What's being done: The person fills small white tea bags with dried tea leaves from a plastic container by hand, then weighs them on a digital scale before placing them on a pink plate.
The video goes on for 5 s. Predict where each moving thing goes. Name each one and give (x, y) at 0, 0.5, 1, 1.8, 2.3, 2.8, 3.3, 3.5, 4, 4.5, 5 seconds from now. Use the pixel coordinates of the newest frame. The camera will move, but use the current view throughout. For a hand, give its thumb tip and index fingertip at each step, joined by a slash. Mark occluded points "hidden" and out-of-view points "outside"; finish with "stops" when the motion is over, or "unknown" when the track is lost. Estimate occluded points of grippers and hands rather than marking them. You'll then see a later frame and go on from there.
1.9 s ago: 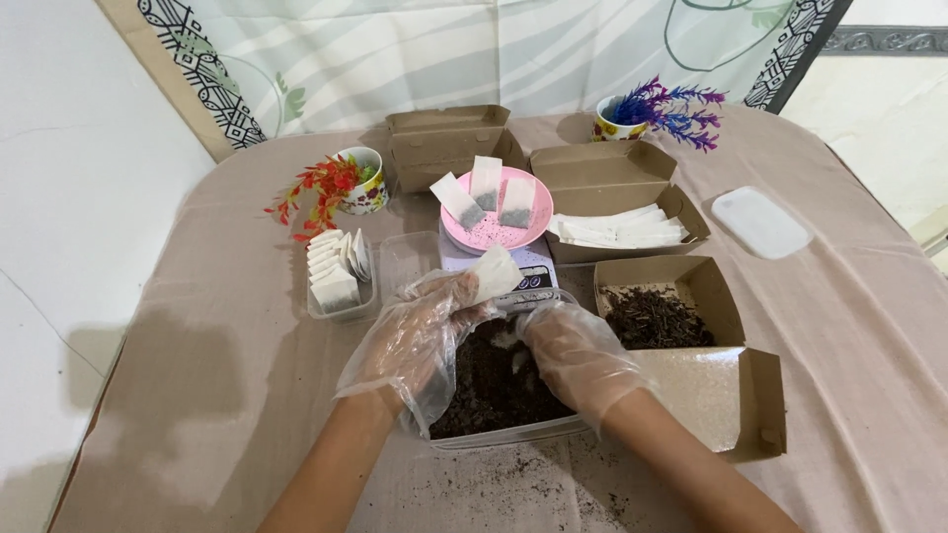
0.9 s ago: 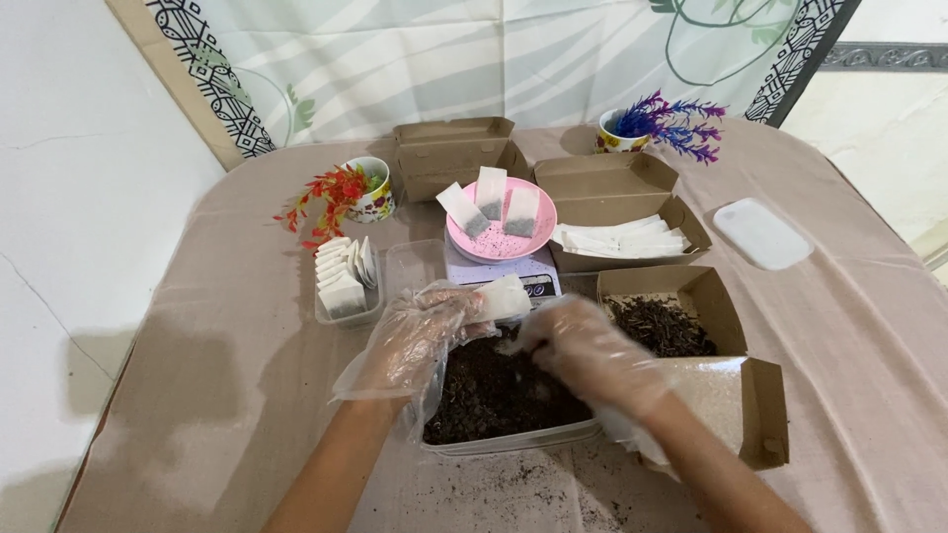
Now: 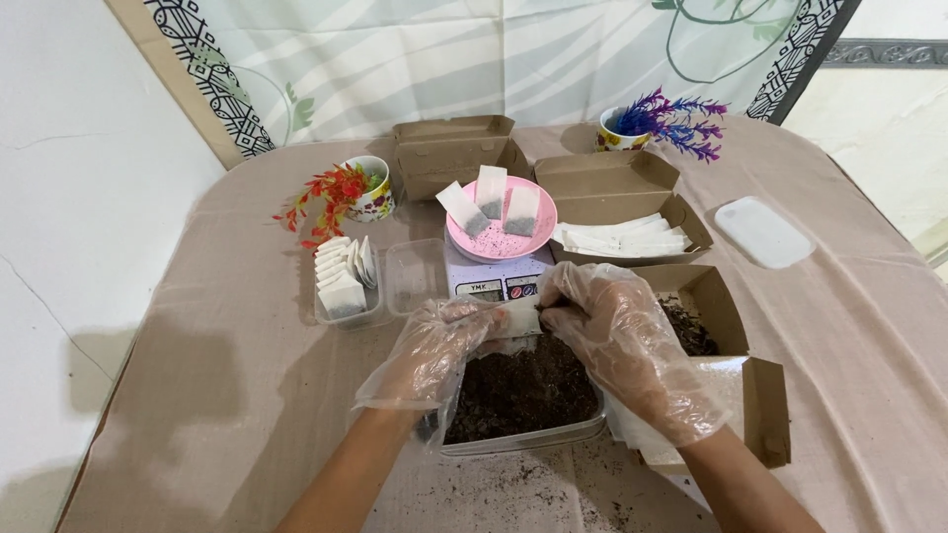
white paper tea bag: (517, 317) (517, 318) (494, 296) (503, 296) (516, 311) (521, 310) (516, 301) (524, 289) (531, 283) (527, 290) (529, 296)
left hand: (510, 338)/(511, 318) (490, 318)/(500, 318) (484, 295)/(487, 297) (485, 295)/(482, 292) (507, 310)/(509, 307) (520, 316)/(519, 306) (472, 298)/(495, 292) (479, 299)/(499, 293) (494, 339)/(503, 309) (526, 330)/(525, 326) (534, 339)/(531, 335)
right hand: (541, 307)/(540, 303) (538, 306)/(543, 309) (560, 343)/(554, 347) (535, 351)/(521, 350) (549, 306)/(545, 309) (557, 296)/(538, 291) (524, 321)/(519, 310) (533, 301)/(535, 303) (573, 275)/(509, 291) (570, 285)/(530, 286) (522, 288)/(537, 308)

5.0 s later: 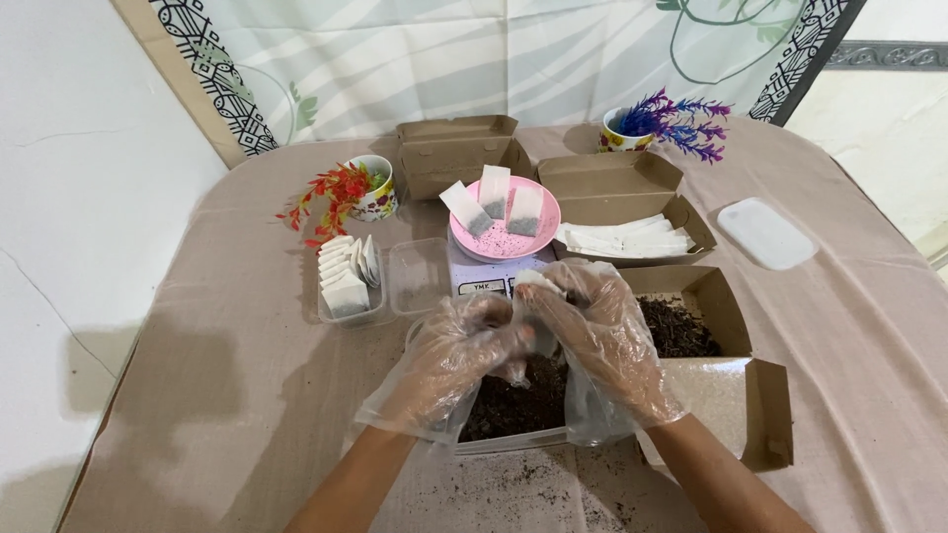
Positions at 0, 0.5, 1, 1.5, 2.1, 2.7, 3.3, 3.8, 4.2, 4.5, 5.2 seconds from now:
white paper tea bag: (530, 293) (515, 289) (507, 286) (509, 290) (497, 280) (495, 275) (493, 280) (499, 275) (506, 283) (509, 272) (513, 280)
left hand: (535, 336)/(531, 332) (503, 302)/(507, 310) (506, 298)/(506, 298) (526, 290)/(520, 292) (503, 290)/(506, 287) (529, 302)/(502, 288) (485, 285)/(458, 275) (486, 288)/(482, 281) (498, 299)/(488, 282) (517, 335)/(502, 301) (518, 297)/(499, 256)
right hand: (523, 285)/(538, 305) (520, 301)/(511, 291) (514, 310)/(524, 323) (538, 306)/(535, 298) (542, 304)/(531, 289) (523, 291)/(525, 269) (528, 286)/(521, 264) (529, 283)/(528, 262) (522, 292)/(519, 272) (517, 292)/(513, 273) (519, 297)/(512, 280)

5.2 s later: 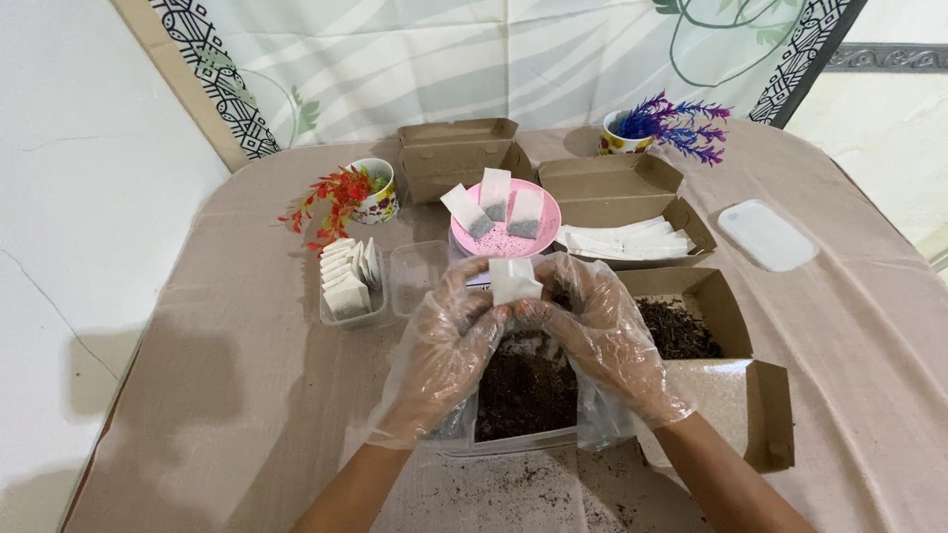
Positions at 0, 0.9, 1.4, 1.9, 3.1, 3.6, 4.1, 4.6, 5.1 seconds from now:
white paper tea bag: (514, 283) (532, 320) (508, 229) (467, 213) stops
white paper tea bag: hidden hidden hidden hidden hidden (590, 236) (608, 227) (498, 328) (524, 338)
left hand: (519, 299)/(499, 259) (532, 344)/(523, 282) (511, 346)/(514, 336) (500, 344)/(506, 329) (497, 315)/(505, 329) (497, 322)/(507, 323) (519, 327)/(515, 293) (514, 314)/(524, 311) (516, 326)/(528, 319)
right hand: (520, 300)/(513, 283) (522, 324)/(517, 311) (505, 218)/(510, 232) (478, 204)/(459, 190) (580, 252)/(578, 224) (587, 225)/(606, 241) (610, 193)/(603, 207) (525, 279)/(524, 271) (523, 300)/(526, 299)

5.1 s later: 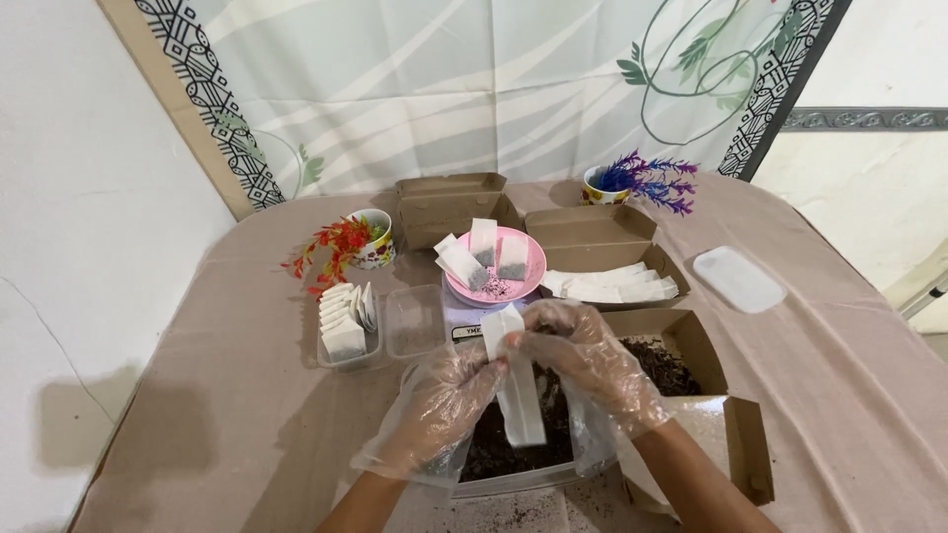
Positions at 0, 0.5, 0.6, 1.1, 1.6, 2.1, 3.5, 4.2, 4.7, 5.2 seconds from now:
white paper tea bag: (512, 375) (484, 333) (483, 330) (479, 330) (495, 321) (506, 352) (509, 334) (515, 326) (501, 324) (514, 351)
left hand: (505, 363)/(516, 357) (484, 339)/(497, 331) (481, 334)/(494, 328) (476, 334)/(482, 318) (499, 346)/(503, 331) (502, 354)/(501, 361) (502, 350)/(503, 336) (505, 351)/(508, 335) (493, 346)/(483, 342) (508, 358)/(513, 325)
right hand: (511, 339)/(514, 338) (528, 329)/(503, 294) (514, 333)/(497, 302) (491, 350)/(494, 355) (507, 335)/(508, 336) (518, 341)/(518, 293) (513, 349)/(509, 346) (516, 339)/(511, 335) (512, 340)/(508, 333) (542, 355)/(529, 348)

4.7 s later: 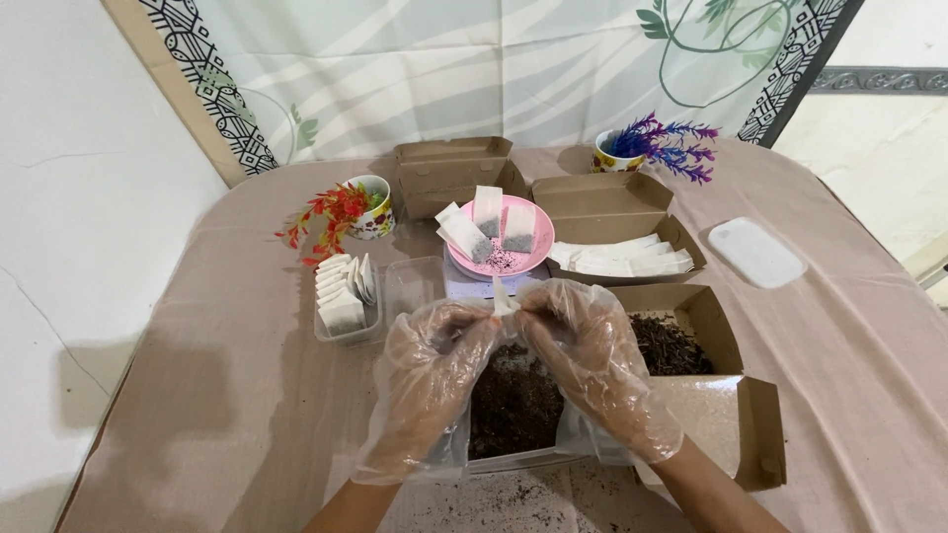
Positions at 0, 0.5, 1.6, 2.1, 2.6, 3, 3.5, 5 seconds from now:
white paper tea bag: (504, 302) (518, 330) (509, 330) (511, 316) (521, 311) (509, 308) (483, 285) (493, 303)
left hand: (496, 325)/(484, 321) (511, 338)/(517, 302) (504, 326)/(502, 319) (511, 327)/(513, 316) (508, 330)/(515, 323) (487, 315)/(487, 312) (458, 306)/(463, 296) (471, 309)/(472, 307)
right hand: (515, 319)/(511, 312) (548, 335)/(533, 327) (498, 334)/(496, 299) (491, 342)/(494, 299) (518, 329)/(519, 328) (522, 323)/(512, 301) (475, 367)/(464, 356) (520, 372)/(511, 384)

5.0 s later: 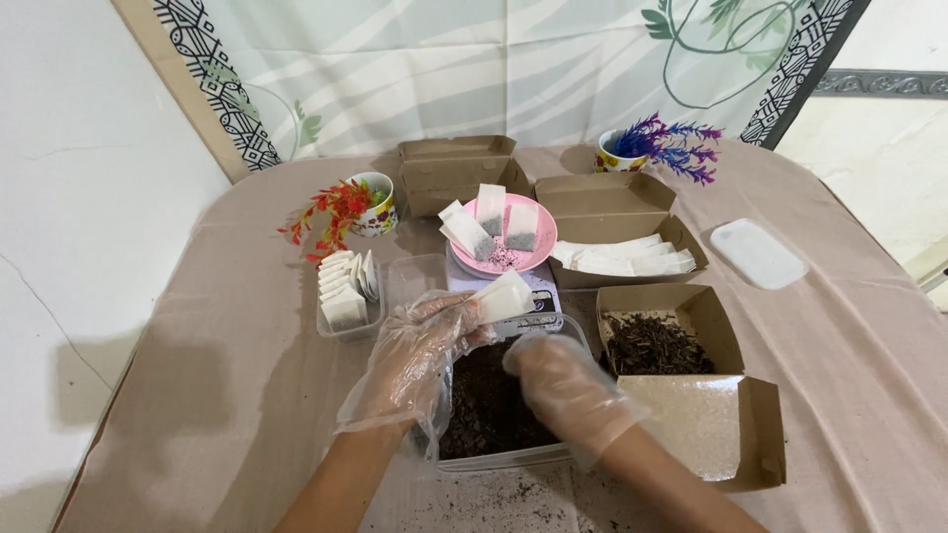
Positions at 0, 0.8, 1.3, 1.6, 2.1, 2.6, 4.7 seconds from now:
white paper tea bag: (499, 299) (529, 322) (508, 309) (490, 294) (498, 297) (515, 318) (499, 306)
left hand: (477, 305)/(478, 303) (518, 315)/(514, 320) (492, 322)/(495, 314) (479, 299)/(478, 297) (481, 305)/(488, 301) (488, 318)/(502, 321) (469, 310)/(474, 305)
right hand: (523, 370)/(515, 381) (573, 326)/(545, 309) (571, 322)/(543, 318) (553, 368)/(549, 373) (529, 374)/(523, 385) (555, 319)/(551, 316) (524, 384)/(510, 375)

